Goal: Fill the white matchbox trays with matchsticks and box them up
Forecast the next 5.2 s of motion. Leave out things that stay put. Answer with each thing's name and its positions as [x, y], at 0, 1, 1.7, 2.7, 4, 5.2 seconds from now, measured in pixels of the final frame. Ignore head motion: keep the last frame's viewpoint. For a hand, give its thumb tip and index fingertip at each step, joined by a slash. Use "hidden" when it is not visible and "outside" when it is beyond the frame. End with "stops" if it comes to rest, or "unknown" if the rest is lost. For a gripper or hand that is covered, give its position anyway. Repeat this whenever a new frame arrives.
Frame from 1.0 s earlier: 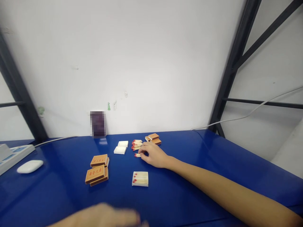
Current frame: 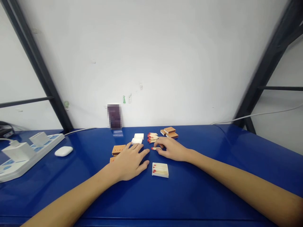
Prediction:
right hand: [157, 149]/[156, 150] [157, 148]/[157, 150] [157, 145]/[152, 143] [156, 144]/[152, 142] [156, 144]/[153, 145] [158, 144]/[153, 142]

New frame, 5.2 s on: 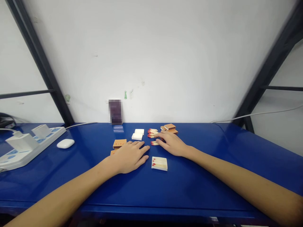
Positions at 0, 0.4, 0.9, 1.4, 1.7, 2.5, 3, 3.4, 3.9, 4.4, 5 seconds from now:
right hand: [157, 140]/[153, 137] [157, 139]/[154, 138] [157, 139]/[153, 139] [157, 140]/[154, 140] [157, 140]/[155, 142] [159, 145]/[158, 144] [159, 146]/[158, 145] [159, 147]/[157, 145] [159, 148]/[158, 146] stops

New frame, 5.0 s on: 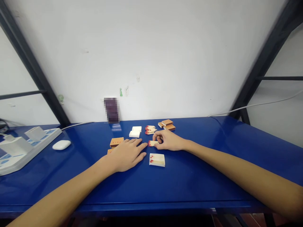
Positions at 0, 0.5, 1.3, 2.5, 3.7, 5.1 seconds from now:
bunch of red-tipped matchsticks: [153, 144] [153, 144] [153, 144] [155, 146] [157, 147] [157, 157]
left hand: [146, 153]/[148, 145] [146, 153]/[147, 145] [146, 153]/[148, 146] [147, 153]/[148, 145] [147, 153]/[148, 145] [150, 158]/[151, 155]
right hand: [157, 147]/[156, 144] [156, 147]/[154, 142] [155, 146]/[157, 144] [155, 147]/[157, 147] [157, 148]/[163, 149] [158, 159]/[164, 160]

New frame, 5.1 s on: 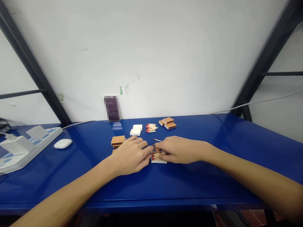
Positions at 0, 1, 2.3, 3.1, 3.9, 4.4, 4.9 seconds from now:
left hand: [151, 156]/[152, 153] [150, 161]/[153, 159] [152, 162]/[158, 159] [152, 162]/[158, 160] [151, 162]/[156, 160] [152, 162]/[156, 159] [152, 161]/[158, 159]
right hand: [159, 157]/[165, 158] [159, 160]/[160, 161] [159, 147]/[160, 146] [157, 146]/[162, 147] [160, 146]/[161, 147] [159, 146]/[160, 147] [155, 141]/[157, 141]

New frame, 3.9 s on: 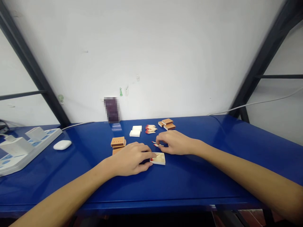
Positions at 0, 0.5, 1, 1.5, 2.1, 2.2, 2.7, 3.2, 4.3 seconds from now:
white matchbox tray with matches: [158, 158] [158, 158] [158, 158] [158, 158] [158, 158] [158, 158] [157, 157] [154, 152] [156, 153]
few red-tipped matchsticks: [156, 144] [156, 144] [155, 143] [158, 147] [160, 147] [160, 147] [163, 147] [159, 146] [156, 152]
left hand: [151, 163]/[156, 161] [152, 163]/[156, 160] [152, 162]/[158, 160] [151, 163]/[156, 160] [151, 163]/[158, 153] [151, 163]/[158, 153] [151, 162]/[159, 151] [149, 156]/[154, 142] [151, 159]/[153, 150]
right hand: [160, 147]/[161, 148] [159, 147]/[160, 148] [155, 142]/[157, 142] [159, 148]/[162, 149] [163, 148]/[165, 149] [163, 148]/[165, 150] [163, 150]/[167, 151] [159, 150]/[162, 149] [155, 156]/[159, 155]

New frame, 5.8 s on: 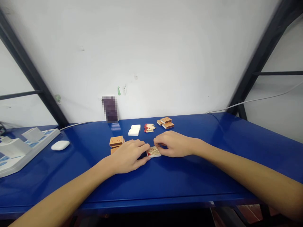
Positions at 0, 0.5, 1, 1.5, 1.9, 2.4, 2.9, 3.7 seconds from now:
left hand: [149, 157]/[148, 154] [149, 157]/[152, 154] [149, 158]/[153, 152] [148, 156]/[148, 151] [149, 159]/[152, 150] [148, 157]/[150, 153] [148, 149]/[147, 148] [143, 134]/[143, 133]
right hand: [161, 150]/[163, 152] [156, 152]/[156, 150] [156, 151]/[157, 150] [158, 150]/[156, 152] [160, 133]/[157, 134] [154, 133]/[149, 128] [152, 134]/[152, 135] [151, 131]/[150, 132]

